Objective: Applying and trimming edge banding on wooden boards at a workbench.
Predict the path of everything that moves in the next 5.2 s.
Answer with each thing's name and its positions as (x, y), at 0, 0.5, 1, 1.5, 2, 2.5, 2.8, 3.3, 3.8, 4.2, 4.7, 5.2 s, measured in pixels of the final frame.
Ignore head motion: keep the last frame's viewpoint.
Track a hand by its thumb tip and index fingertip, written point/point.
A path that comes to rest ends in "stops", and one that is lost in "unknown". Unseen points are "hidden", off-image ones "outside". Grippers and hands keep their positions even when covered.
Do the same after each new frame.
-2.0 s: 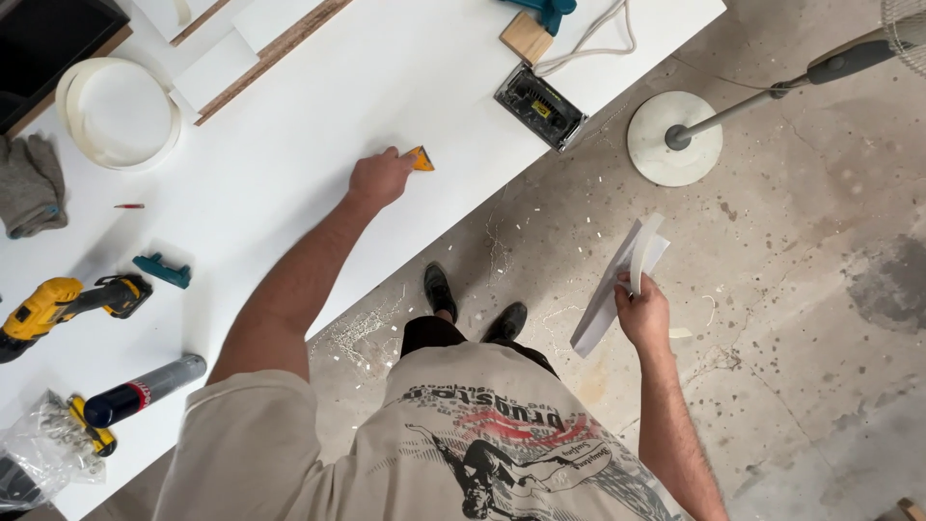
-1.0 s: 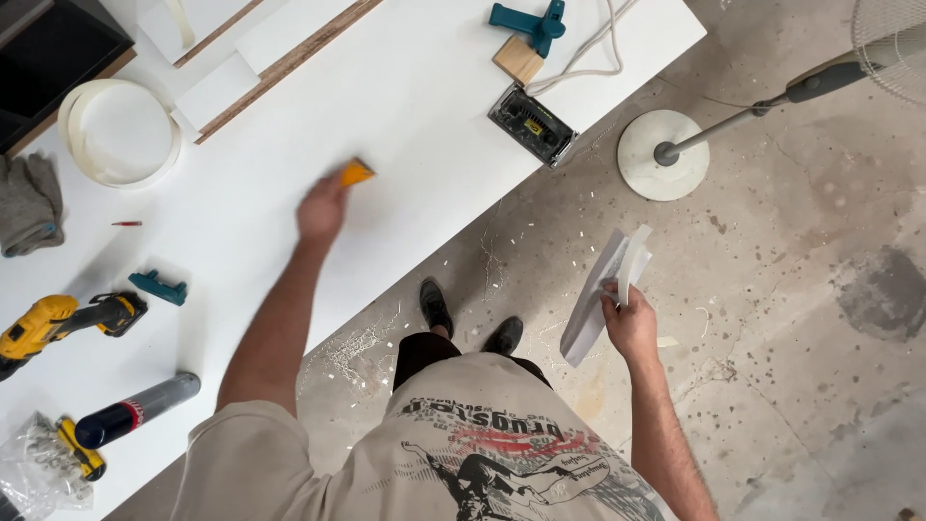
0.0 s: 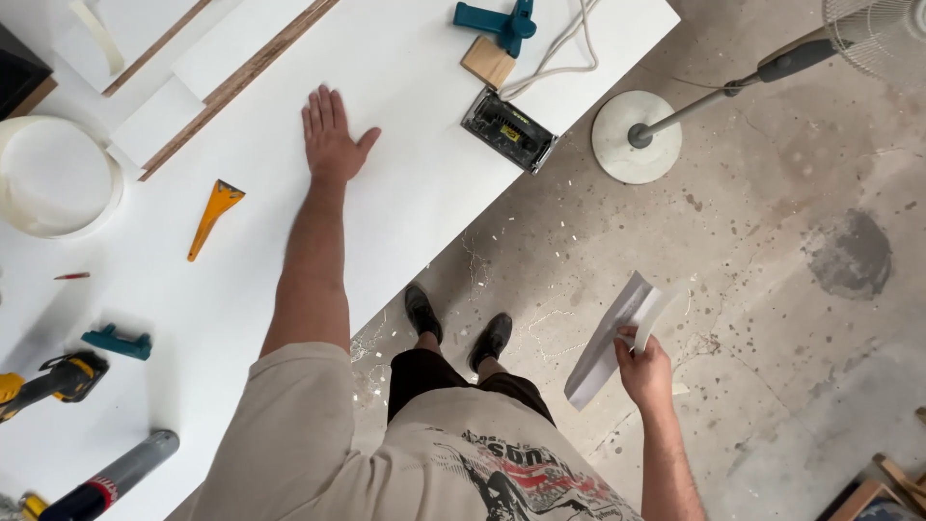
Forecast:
orange scraper: (214, 214) (214, 214) (282, 188) (367, 122) (362, 128) (274, 126) (246, 140) stops
folded white paper: (608, 340) (602, 329) (588, 314) (567, 319) (569, 324) (567, 322) (567, 321) (573, 324) (591, 311) (615, 276) (666, 215) (664, 234)
short edge banding strip: (650, 314) (644, 298) (619, 281) (605, 287) (611, 296) (602, 293) (611, 296) (613, 301) (624, 290) (655, 257) (711, 185) (701, 206)
black sanding block: (509, 132) (509, 132) (509, 132) (509, 132) (509, 132) (509, 132) (509, 132) (509, 132) (509, 132) (517, 142) (580, 73) (582, 61)
small wooden block: (488, 62) (488, 62) (488, 62) (488, 62) (488, 62) (488, 62) (488, 62) (488, 62) (488, 62) (488, 62) (514, 31) (523, 18)
teal edge banding end cutter: (499, 23) (499, 23) (499, 23) (499, 23) (499, 23) (499, 23) (499, 23) (499, 23) (499, 23) (499, 23) outside outside
left hand: (384, 132)/(340, 95) (494, 283)/(498, 277) (281, 203)/(281, 184) (363, 136)/(367, 131) (357, 136)/(359, 135) (274, 134)/(273, 118) (394, 136)/(357, 97) (468, 220)/(462, 190) (512, 276)/(502, 278) (503, 135)/(521, 117) (564, 79)/(575, 54) (409, 65)/(369, 31)
right hand: (618, 342)/(620, 335) (613, 335)/(617, 325) (597, 318)/(599, 307) (578, 325)/(580, 314) (579, 331)/(583, 320) (576, 329)/(580, 319) (577, 330)/(582, 320) (582, 330)/(587, 320) (603, 316)/(605, 308) (624, 283)/(627, 277) (676, 220)/(678, 214) (673, 237)/(676, 230)

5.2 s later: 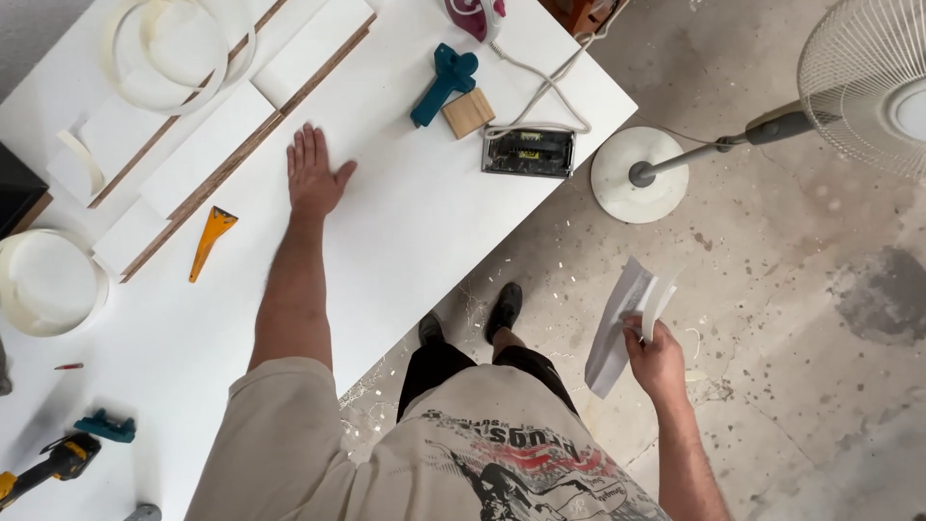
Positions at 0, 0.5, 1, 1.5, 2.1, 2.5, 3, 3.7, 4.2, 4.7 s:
orange scraper: (211, 237) (211, 237) (257, 228) (405, 243) (417, 258) (323, 217) (224, 255) (224, 255) (224, 255) (235, 244)
folded white paper: (618, 327) (576, 357) (555, 379) (549, 374) (550, 370) (563, 377) (581, 386) (591, 367) (545, 327) (518, 334)
short edge banding strip: (655, 301) (615, 339) (598, 355) (592, 353) (592, 347) (605, 359) (615, 370) (626, 336) (573, 289) (542, 291)
left hand: (361, 161)/(323, 130) (501, 327)/(506, 317) (270, 238)/(264, 220) (402, 252)/(408, 245) (416, 264)/(416, 260) (325, 231)/(314, 215) (362, 244)/(317, 215) (454, 276)/(439, 246) (306, 466)/(316, 501) (259, 258)/(242, 255)
right hand: (626, 332)/(630, 324) (584, 364)/(589, 354) (566, 387)/(567, 377) (558, 383)/(560, 374) (553, 376)/(557, 367) (567, 389)/(570, 380) (592, 394)/(593, 387) (598, 369)/(600, 360) (559, 329)/(558, 319) (519, 333)/(522, 321)

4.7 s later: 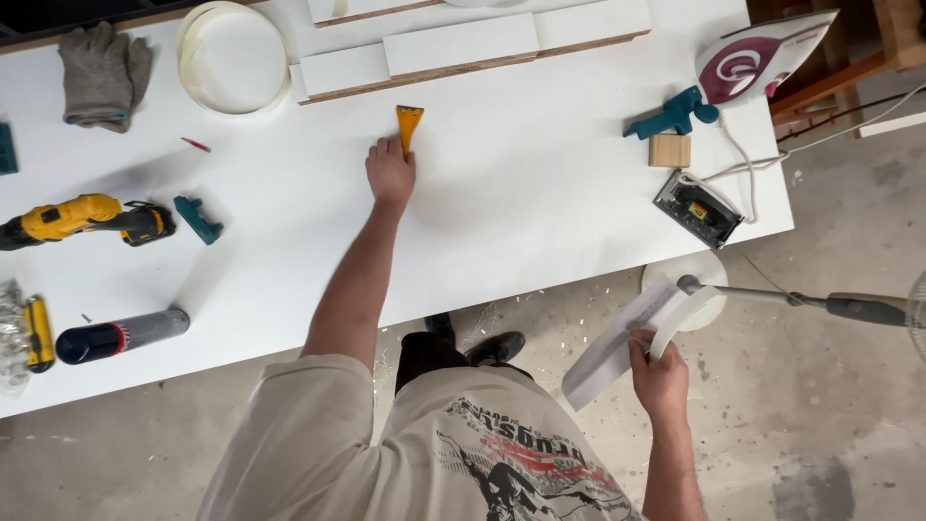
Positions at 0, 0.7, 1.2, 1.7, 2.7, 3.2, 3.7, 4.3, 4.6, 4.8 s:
orange scraper: (407, 129) (357, 110) stops
folded white paper: (618, 344) (556, 281) (456, 219) (483, 148) (488, 123) stops
short edge banding strip: (676, 318) (605, 251) (496, 205) (582, 172) (583, 152) stops
short white laminated board: (460, 43) (460, 43) (460, 43) (460, 43) (464, 44) (446, 217) (439, 293) (467, 259) (508, 236) (566, 211)
left hand: (409, 154)/(397, 141) (323, 283)/(271, 266) (372, 335)/(372, 356) (433, 167)/(421, 161) (468, 249)/(435, 238) (528, 232)/(485, 185) (301, 351)/(330, 337) (382, 288)/(389, 278) (412, 265)/(416, 252) (478, 244)/(471, 225)
right hand: (631, 342)/(638, 335) (562, 282)/(563, 273) (467, 223)/(462, 215) (550, 196)/(559, 200) (496, 72)/(492, 21) (501, 215)/(483, 167) (510, 283)/(494, 238) (527, 258)/(538, 186) (637, 179)/(596, 181) (632, 172)/(628, 163)

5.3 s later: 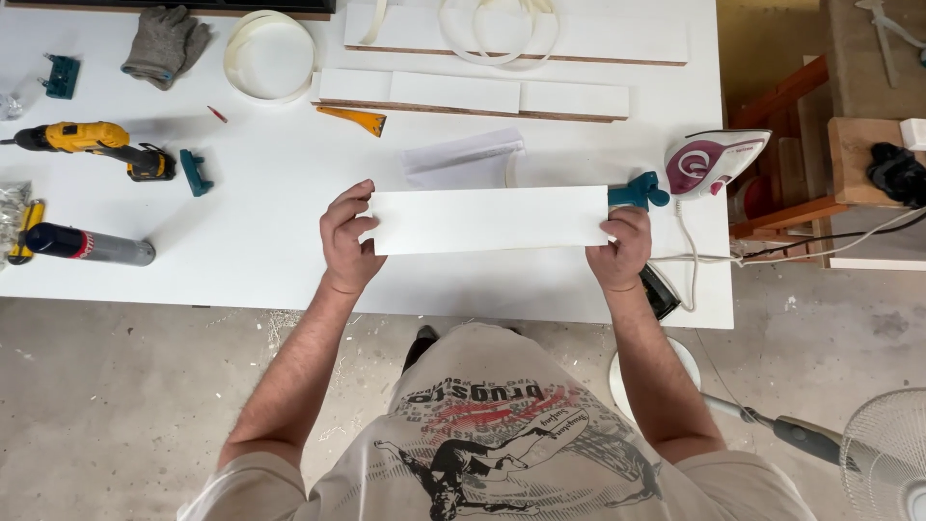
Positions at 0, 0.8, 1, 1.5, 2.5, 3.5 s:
short white laminated board: (489, 220) (485, 221) (479, 216) (469, 246) stops
left hand: (397, 212)/(373, 222) (388, 204)/(383, 211) (402, 223)/(395, 210) (418, 254)/(411, 242) (439, 269)/(442, 242) (412, 259)/(409, 249)
right hand: (600, 214)/(602, 222) (594, 239)/(598, 200) (560, 227)/(568, 209) (528, 250)/(535, 236) (485, 275)/(482, 243) (431, 284)/(416, 248)

